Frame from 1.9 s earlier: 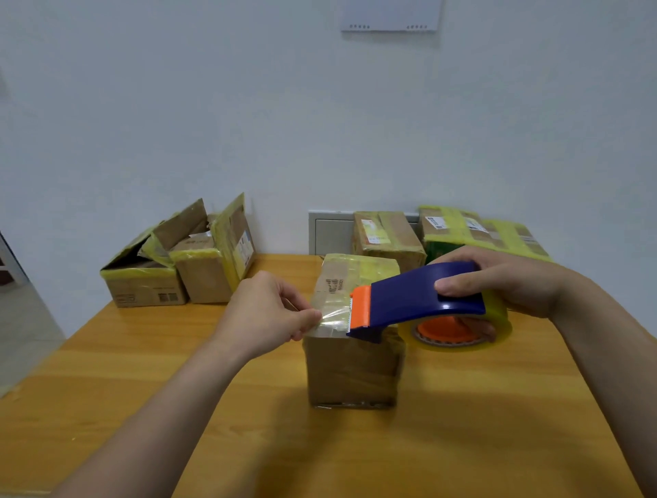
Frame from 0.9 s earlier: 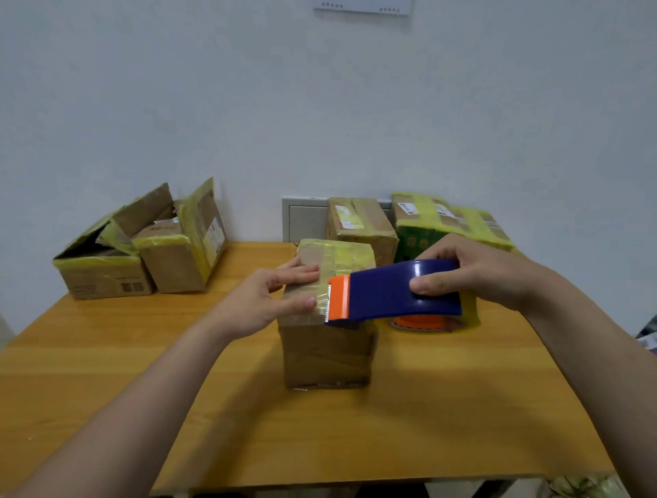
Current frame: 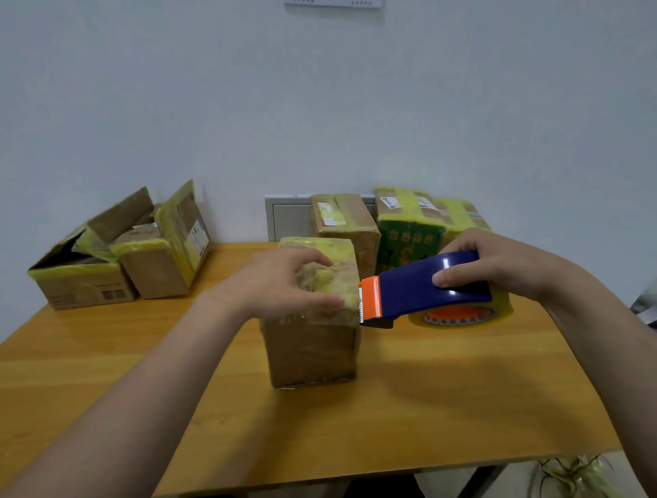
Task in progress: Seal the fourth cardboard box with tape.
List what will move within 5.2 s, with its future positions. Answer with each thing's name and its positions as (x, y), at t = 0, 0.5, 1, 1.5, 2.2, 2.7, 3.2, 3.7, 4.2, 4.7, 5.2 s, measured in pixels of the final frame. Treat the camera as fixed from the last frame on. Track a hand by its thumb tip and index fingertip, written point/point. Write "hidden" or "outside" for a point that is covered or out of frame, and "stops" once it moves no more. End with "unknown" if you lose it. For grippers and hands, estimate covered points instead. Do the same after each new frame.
blue and orange tape dispenser: (435, 289) (446, 290) (448, 293) (445, 297) (454, 284) (357, 221) (313, 221) (313, 218) (318, 216) (314, 222) (314, 225)
left hand: (345, 301)/(335, 266) (366, 306)/(357, 270) (371, 307)/(360, 272) (372, 306)/(360, 272) (359, 289)/(359, 267) (321, 320)/(331, 295) (298, 304)/(315, 289) (339, 302)/(350, 290) (358, 310)/(364, 294) (346, 316)/(354, 292) (335, 309)/(324, 301)
right hand: (438, 280)/(428, 283) (455, 274)/(444, 285) (440, 288)/(439, 288) (423, 295)/(438, 294) (463, 277)/(452, 279) (373, 203)/(361, 216) (333, 200)/(317, 205) (331, 202)/(308, 219) (335, 203)/(314, 216) (331, 204)/(315, 210) (324, 206)/(311, 211)

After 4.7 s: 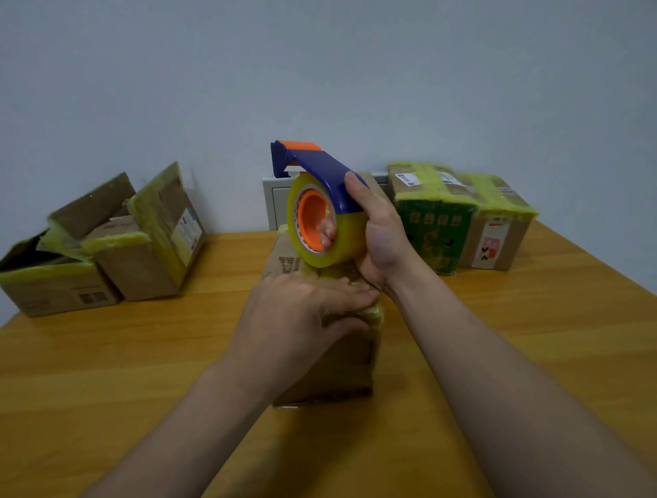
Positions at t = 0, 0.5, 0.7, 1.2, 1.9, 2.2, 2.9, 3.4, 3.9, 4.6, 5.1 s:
blue and orange tape dispenser: (320, 203) (320, 208) (316, 209) (319, 209) (320, 209) (320, 208) (327, 203) (329, 202) (333, 202) (399, 235) (347, 270)
brown cardboard box with printed mark on top: (326, 320) (326, 320) (326, 320) (326, 320) (326, 320) (326, 320) (326, 320) (326, 320) (326, 320) (272, 306) (267, 276)
left hand: (367, 325)/(376, 293) (352, 317)/(338, 306) (335, 320)/(325, 301) (331, 318)/(326, 300) (304, 317)/(305, 299) (285, 316)/(285, 299) (261, 328)/(261, 295) (275, 316)/(256, 324) (307, 319)/(302, 299) (278, 342)/(232, 290) (270, 305)/(229, 270)
right hand: (341, 179)/(321, 187) (333, 182)/(315, 189) (332, 180)/(313, 191) (336, 180)/(316, 193) (337, 181)/(317, 188) (338, 182)/(317, 188) (351, 176)/(322, 188) (351, 177)/(328, 188) (361, 174)/(338, 185) (394, 244)/(387, 241) (344, 283)/(343, 284)

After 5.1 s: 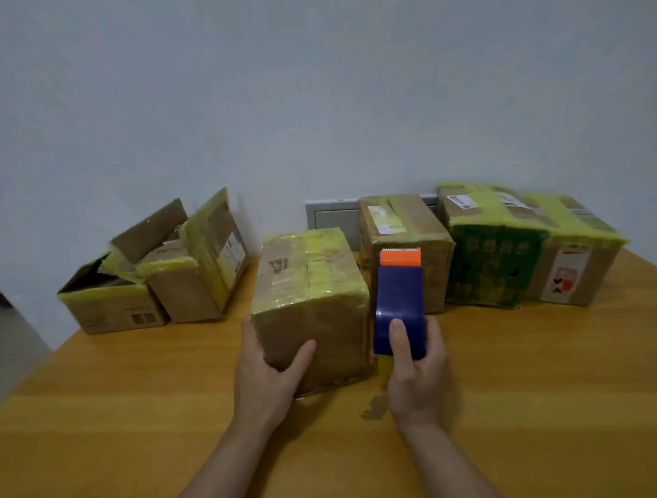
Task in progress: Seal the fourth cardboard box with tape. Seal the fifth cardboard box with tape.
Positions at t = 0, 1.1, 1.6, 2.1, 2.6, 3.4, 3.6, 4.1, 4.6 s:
blue and orange tape dispenser: (399, 306) (360, 317) (301, 344) (314, 350) (298, 356) (489, 290) (484, 291) (444, 314) (446, 316)
brown cardboard box with printed mark on top: (311, 310) (326, 256) stops
cardboard box with white shipping label on its side: (188, 263) (188, 263) (187, 259) (188, 304) (200, 408) (371, 403) (377, 401) (382, 400) (384, 393)
left hand: (314, 341)/(271, 301) (329, 288)/(309, 284) (208, 275)/(198, 248) (207, 309)/(195, 282) (206, 408)/(158, 381) (317, 358)/(265, 252) (313, 345)/(300, 297) (327, 338)/(335, 336) (341, 340)/(339, 297)
right hand: (396, 321)/(394, 321) (355, 335)/(356, 330) (301, 367)/(308, 352) (313, 373)/(321, 365) (305, 407)/(313, 396) (530, 338)/(479, 311) (519, 326)/(472, 308) (478, 256)/(434, 289) (478, 243)/(439, 269)

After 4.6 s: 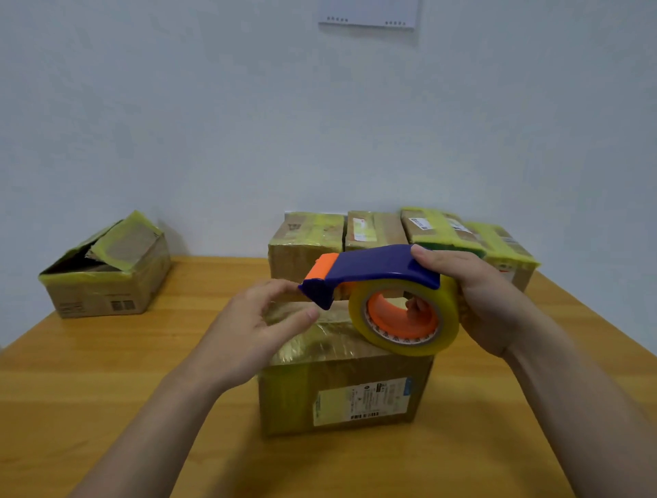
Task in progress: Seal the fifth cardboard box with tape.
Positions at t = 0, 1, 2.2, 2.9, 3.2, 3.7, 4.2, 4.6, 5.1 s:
blue and orange tape dispenser: (390, 295) (359, 251) (355, 250) (354, 275) (352, 273) (352, 269) (360, 267) (369, 272) (387, 273)
left hand: (316, 309)/(315, 284) (343, 274)/(304, 229) (298, 326)/(298, 318) (284, 277)/(297, 280) (286, 283)/(298, 284) (286, 276)/(299, 276) (287, 282)/(288, 283) (283, 297)/(291, 298) (283, 296)/(285, 298)
right hand: (412, 245)/(388, 264) (397, 203)/(365, 212) (383, 202)/(375, 197) (384, 239)/(375, 228) (382, 240)/(373, 225) (378, 247)/(375, 222) (383, 246)/(375, 216) (389, 245)/(375, 222) (409, 246)/(388, 224)

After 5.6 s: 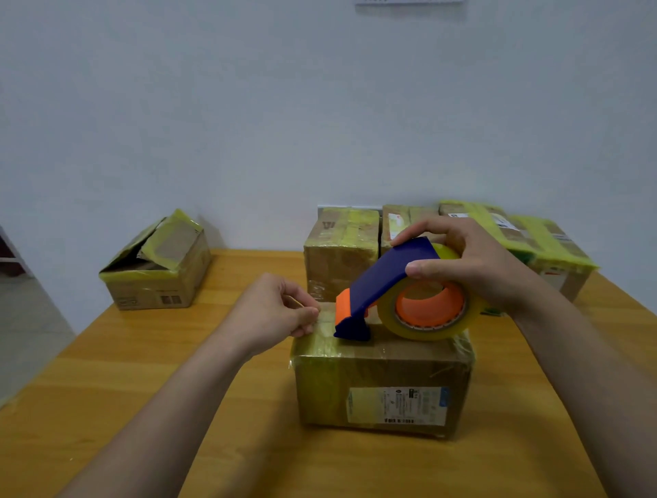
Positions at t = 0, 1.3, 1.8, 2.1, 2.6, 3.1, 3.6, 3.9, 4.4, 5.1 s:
blue and orange tape dispenser: (411, 291) (402, 294) (346, 286) (353, 289) (396, 293) (395, 299) (438, 293) (442, 305) (438, 304) (478, 309)
cardboard box with white shipping label on its side: (382, 372) (384, 372) (337, 369) (337, 367) (337, 366) (339, 368) (333, 368) stops
left hand: (311, 310)/(313, 314) (361, 386)/(335, 285) (301, 382)/(306, 294) (305, 382)/(307, 299) (299, 384)/(304, 302) (339, 392)/(338, 300) (335, 389)/(329, 307) (337, 391)/(331, 305) (397, 391)/(368, 302) (392, 391)/(366, 306)
right hand: (407, 268)/(395, 246) (393, 268)/(385, 252) (334, 261)/(328, 248) (347, 267)/(340, 249) (397, 268)/(384, 248) (391, 296)/(376, 256) (439, 286)/(424, 252) (449, 288)/(429, 261) (441, 276)/(424, 265) (495, 280)/(468, 267)

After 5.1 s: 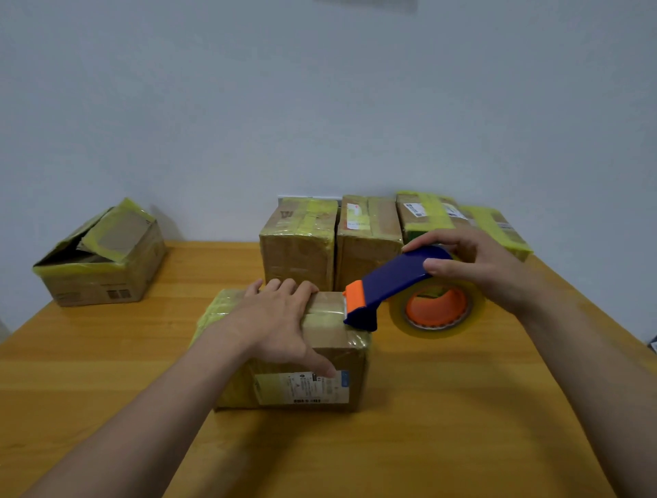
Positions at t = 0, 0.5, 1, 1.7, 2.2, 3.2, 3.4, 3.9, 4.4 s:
blue and orange tape dispenser: (416, 289) (412, 284) (424, 294) (440, 308) (445, 306) (439, 288) (420, 297) (426, 278) (392, 231)
cardboard box with white shipping label on its side: (283, 349) (281, 348) (280, 350) (280, 349) (279, 349) (280, 351) (280, 350) (283, 349) (281, 335)
left hand: (339, 370)/(319, 292) (372, 367)/(344, 285) (370, 368)/(344, 286) (368, 368)/(342, 286) (368, 368)/(342, 286) (370, 371)/(344, 287) (370, 369)/(342, 286) (377, 365)/(379, 292) (359, 337)/(363, 281)
right hand: (429, 260)/(409, 250) (409, 264)/(402, 246) (427, 271)/(418, 254) (459, 279)/(439, 262) (458, 289)/(442, 265) (422, 286)/(412, 255) (412, 313)/(396, 270) (404, 277)/(421, 244) (393, 208)/(432, 191)

